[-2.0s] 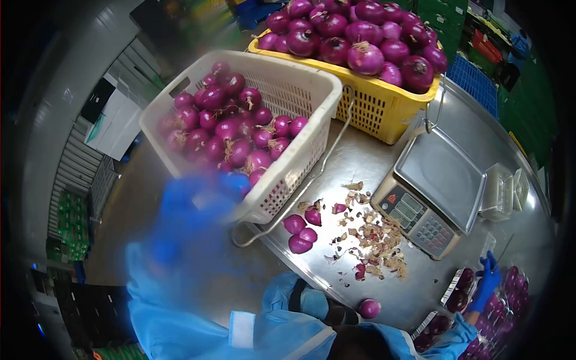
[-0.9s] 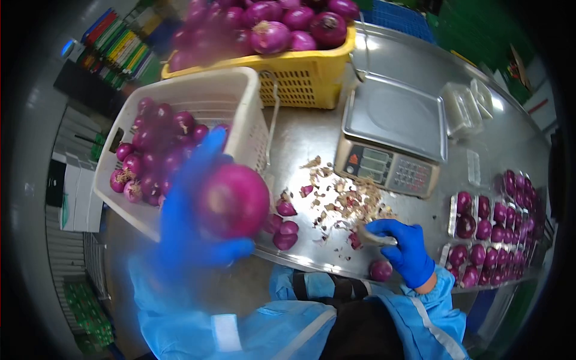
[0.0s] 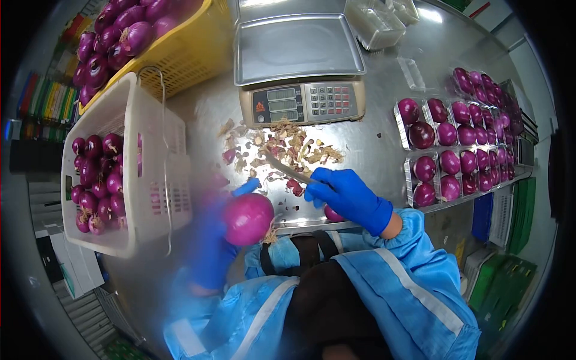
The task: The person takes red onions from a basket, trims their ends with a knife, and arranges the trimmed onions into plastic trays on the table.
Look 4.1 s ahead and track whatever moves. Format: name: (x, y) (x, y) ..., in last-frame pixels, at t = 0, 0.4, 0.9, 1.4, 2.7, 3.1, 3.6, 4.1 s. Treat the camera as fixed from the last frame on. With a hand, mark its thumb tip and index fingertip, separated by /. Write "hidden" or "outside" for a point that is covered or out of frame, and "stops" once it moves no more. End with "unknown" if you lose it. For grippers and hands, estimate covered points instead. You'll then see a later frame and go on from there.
curved knife: (290, 172) (268, 233) (266, 234) (260, 232) (309, 156) (421, 103) hidden hidden
red onion: (248, 219) (250, 212) (262, 225) (251, 210) (294, 184) (420, 77) (428, 82) (425, 77)
left hand: (225, 223)/(242, 188) (239, 213)/(262, 197) (263, 233)/(276, 208) (283, 223)/(265, 196) (287, 184)/(296, 170) (285, 190)/(274, 166) (212, 216)/(203, 192) (111, 182)/(103, 181)
right hand: (309, 192)/(311, 196) (292, 241)/(297, 219) (291, 231)/(302, 213) (269, 228)/(251, 202) (291, 183)/(285, 164) (423, 71)/(423, 75) (433, 79)/(438, 73) (376, 113)/(370, 100)

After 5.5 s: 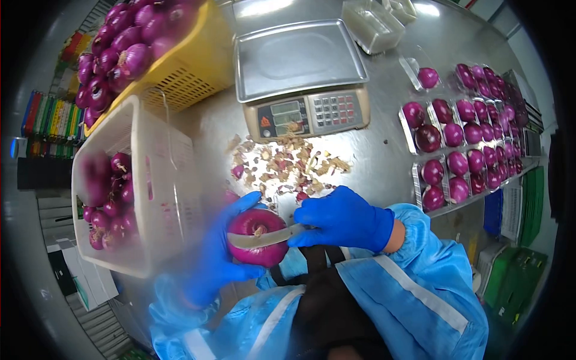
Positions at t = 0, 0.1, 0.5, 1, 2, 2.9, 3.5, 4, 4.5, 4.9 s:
curved knife: (263, 238) (268, 245) (295, 214) (257, 248) hidden (444, 53) (362, 17) (435, 22) hidden hidden
red onion: (258, 238) (264, 242) (243, 227) (258, 245) (411, 69) (445, 62) stops
clear plastic tray: (421, 72) (421, 72) (421, 72) (421, 72) (421, 72) (445, 68) (448, 74) stops
clear plastic tray: hidden hidden hidden hidden hidden hidden (371, 19) (413, 20) (419, 75) (417, 75)
left hand: (269, 278)/(252, 200) (274, 281)/(260, 203) (209, 232)/(247, 206) (224, 240)/(268, 227) (327, 179)/(316, 161) (317, 179)/(310, 174) (317, 188)/(317, 182) (304, 207)/(305, 198) (201, 270)/(214, 245) (119, 209)/(116, 201)
right hand: (295, 250)/(305, 227) (299, 246)/(311, 228) (306, 226)/(313, 218) (283, 255)/(293, 237) (408, 71)/(425, 55) (440, 64)/(452, 55) (370, 32)/(369, 21) (421, 33)/(423, 32) (425, 73)/(431, 66) (349, 141)/(346, 132)

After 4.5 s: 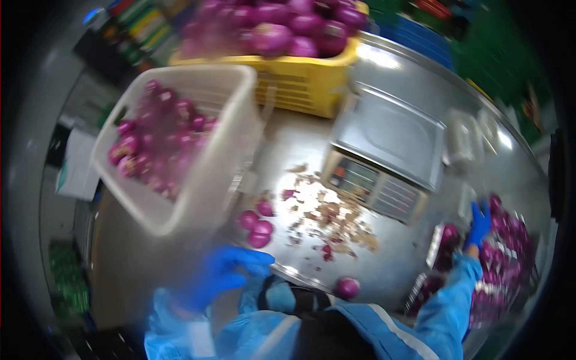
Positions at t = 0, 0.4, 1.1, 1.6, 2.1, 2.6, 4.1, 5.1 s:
curved knife: hidden hidden (335, 221) (288, 287) (305, 281) (322, 257) hidden (355, 242)
red onion: hidden hidden (177, 128) (269, 278) (284, 286) (282, 271) (477, 205) (470, 208)
left hand: (245, 280)/(260, 260) (161, 152)/(162, 142) (178, 151)/(176, 100) (261, 315)/(291, 252) (279, 305)/(301, 270) (277, 280)/(288, 246) (317, 271)/(324, 253) (114, 127)/(112, 125)
right hand: (475, 204)/(482, 200) (395, 231)/(397, 223) (332, 240)/(333, 231) (304, 301)/(315, 284) (315, 294)/(325, 285) (332, 274)/(330, 279) (472, 207)/(486, 197) (349, 249)/(347, 245)

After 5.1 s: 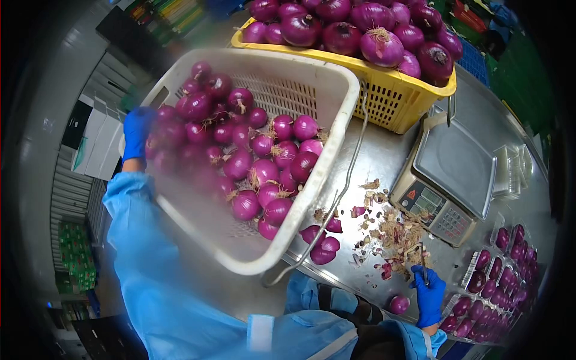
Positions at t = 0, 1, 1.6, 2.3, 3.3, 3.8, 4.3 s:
curved knife: (424, 267) (391, 268) (407, 253) (378, 303) (407, 278) (435, 282) (457, 261)
red onion: (304, 128) (309, 126) (307, 99) (377, 306) (380, 282) (412, 280) (419, 261)
left hand: (155, 113)/(152, 110) (312, 137)/(314, 118) (298, 89)/(307, 84) (370, 324)/(386, 281) (374, 268)/(393, 273) (419, 276)/(416, 264) (426, 263)/(420, 248)
right hand: (418, 274)/(416, 270) (385, 277)/(388, 268) (399, 263)/(397, 260) (394, 316)/(400, 300) (408, 295)/(409, 290) (432, 284)/(431, 269) (443, 284)/(459, 250)

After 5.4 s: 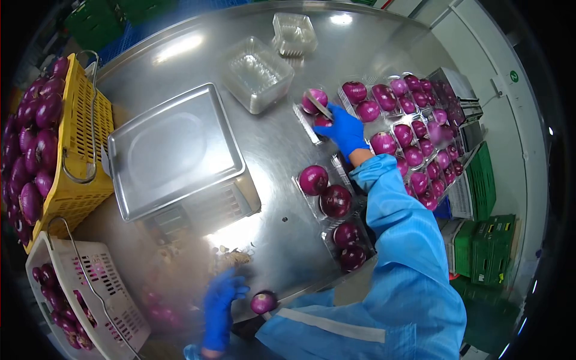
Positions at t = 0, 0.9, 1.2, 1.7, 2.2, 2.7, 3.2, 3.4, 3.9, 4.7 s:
curved knife: (319, 105) (223, 68) (220, 72) (274, 56) (290, 125) (249, 222) (216, 305) (212, 303) (193, 303) outside
red onion: (323, 124) (335, 113) stops
red onion: (314, 101) (325, 90) stops
red onion: hidden hidden hidden hidden hidden hidden (97, 292) (97, 292) (98, 294) outside
clear plastic tray: (314, 120) (328, 106) stops
clear plastic tray: (257, 72) (246, 61) (240, 65) (247, 51) (288, 130) (283, 135) stops
left hand: (230, 285)/(232, 272) (221, 292)/(225, 281) (224, 289)/(230, 278) (221, 294)/(226, 282) (231, 306)/(235, 293) outside (73, 308)/(67, 298) (92, 300)/(85, 286) (101, 301)/(88, 281) outside/(149, 349)
right hand: (316, 129)/(330, 103) (238, 86)/(235, 75) (239, 91)/(240, 88) (262, 81)/(270, 73) (293, 152)/(303, 141) (270, 231)/(269, 215) (217, 314)/(218, 310) (213, 314)/(213, 308) (201, 319)/(201, 310) outside/(178, 357)

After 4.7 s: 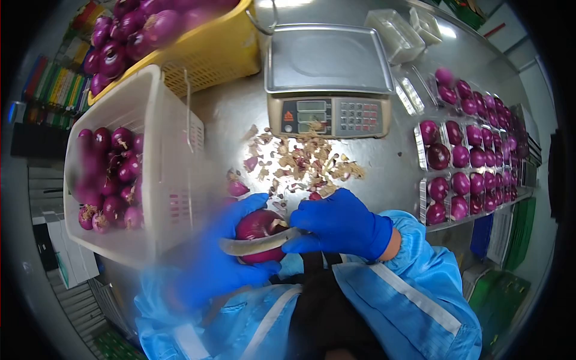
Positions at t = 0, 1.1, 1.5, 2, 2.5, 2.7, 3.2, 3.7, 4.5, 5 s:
curved knife: (261, 243) (325, 206) (323, 213) (352, 187) (371, 168) (377, 162) (298, 201) (307, 198) (327, 204) (299, 244)
red onion: (262, 237) (286, 241) (315, 215) (426, 97) (410, 88) stops
red onion: (172, 207) (172, 207) (172, 207) (172, 207) (172, 207) (172, 207) (174, 202) (102, 154) (285, 250) (284, 230)
left hand: (271, 270)/(261, 207) (257, 233)/(295, 219) (289, 206)/(298, 193) (222, 272)/(211, 223) (112, 217)/(110, 202) (134, 199)/(134, 181) (179, 213)/(170, 207) (81, 160)/(106, 131) (295, 276)/(287, 224) (246, 218)/(288, 212)
right hand: (289, 253)/(296, 228) (341, 228)/(343, 216) (326, 236)/(321, 177) (420, 96)/(429, 87) (418, 115)/(413, 109) (362, 174)/(359, 173) (293, 205)/(291, 202) (299, 204)/(297, 201) (336, 214)/(338, 213) (322, 254)/(324, 229)

